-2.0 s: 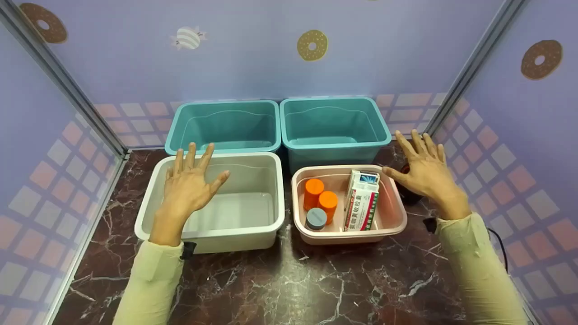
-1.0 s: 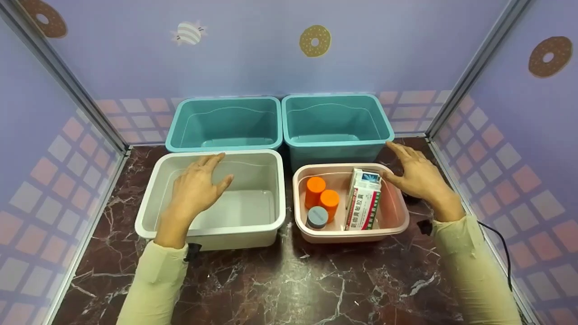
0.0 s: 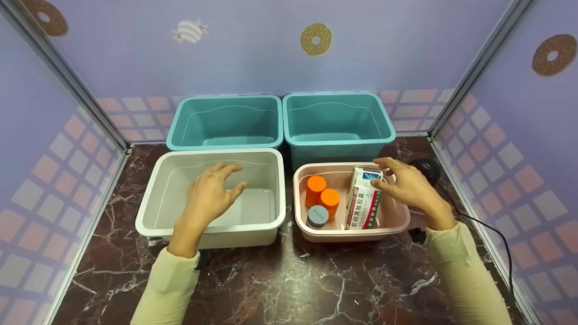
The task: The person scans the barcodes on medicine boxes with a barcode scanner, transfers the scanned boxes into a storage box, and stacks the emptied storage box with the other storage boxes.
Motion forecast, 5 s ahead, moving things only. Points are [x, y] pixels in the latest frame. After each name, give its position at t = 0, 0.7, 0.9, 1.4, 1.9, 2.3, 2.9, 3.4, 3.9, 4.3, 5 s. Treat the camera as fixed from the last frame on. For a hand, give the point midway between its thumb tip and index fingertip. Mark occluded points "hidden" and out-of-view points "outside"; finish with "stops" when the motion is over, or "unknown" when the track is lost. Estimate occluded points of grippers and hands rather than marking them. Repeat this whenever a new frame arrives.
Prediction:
left hand: [242, 172] [254, 179] [257, 181] [265, 187] [274, 192] [283, 197] [296, 205] [306, 210] [317, 219] [320, 224] [321, 228]
right hand: [369, 168] [362, 178] [360, 179] [355, 183] [352, 187] [349, 190] [345, 193] [344, 194] [341, 195] [338, 195] [334, 196]

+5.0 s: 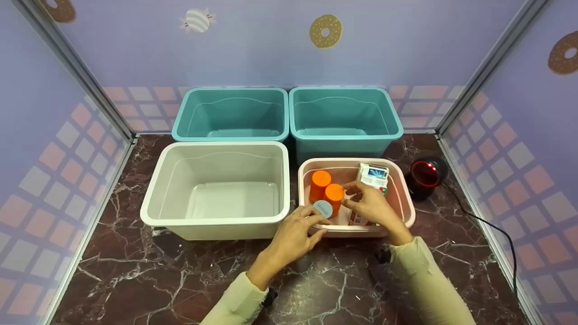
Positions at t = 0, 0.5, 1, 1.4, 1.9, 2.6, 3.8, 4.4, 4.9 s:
orange medicine bottle: [334, 198] [334, 198] [334, 198] [334, 198] [333, 198] [336, 193] [353, 185] [368, 178] [382, 172]
right hand: [339, 191] [337, 191] [335, 192] [334, 192] [333, 193] [334, 188] [352, 176] [369, 168] [385, 162]

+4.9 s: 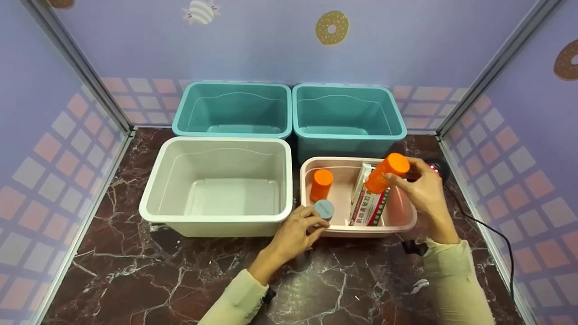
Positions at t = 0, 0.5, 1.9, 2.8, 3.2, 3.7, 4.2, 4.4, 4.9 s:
orange medicine bottle: [387, 173] [404, 171] [434, 174] [432, 180] stops
right hand: [389, 163] [406, 161] [436, 164] [437, 169] stops

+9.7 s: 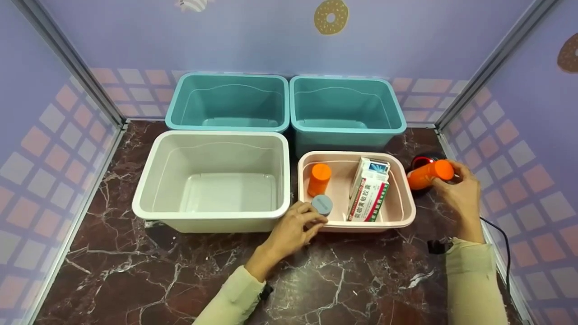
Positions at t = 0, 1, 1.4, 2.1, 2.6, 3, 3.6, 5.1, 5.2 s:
orange medicine bottle: [430, 175] [432, 179] [432, 179] [435, 175] [434, 172] [433, 166] [425, 148] [410, 125] [408, 124]
right hand: [436, 166] [440, 170] [441, 171] [446, 169] [444, 165] [442, 157] [433, 140] [416, 116] [414, 115]

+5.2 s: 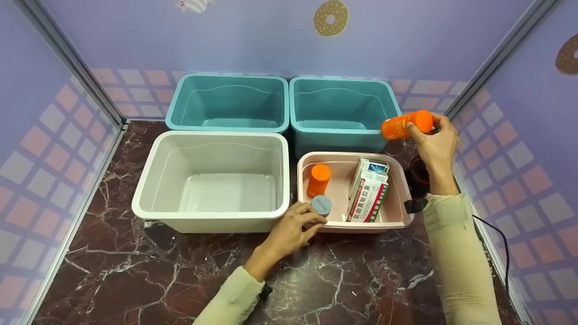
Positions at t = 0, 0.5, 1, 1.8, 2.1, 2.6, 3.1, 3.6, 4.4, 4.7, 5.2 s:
orange medicine bottle: [407, 125] [402, 121] [398, 117] [389, 116] [383, 116] [378, 119] [376, 120] [360, 123] stops
right hand: [413, 116] [409, 111] [404, 107] [394, 107] [387, 108] [381, 110] [377, 113] [379, 113] [380, 115] [380, 118] [376, 121]

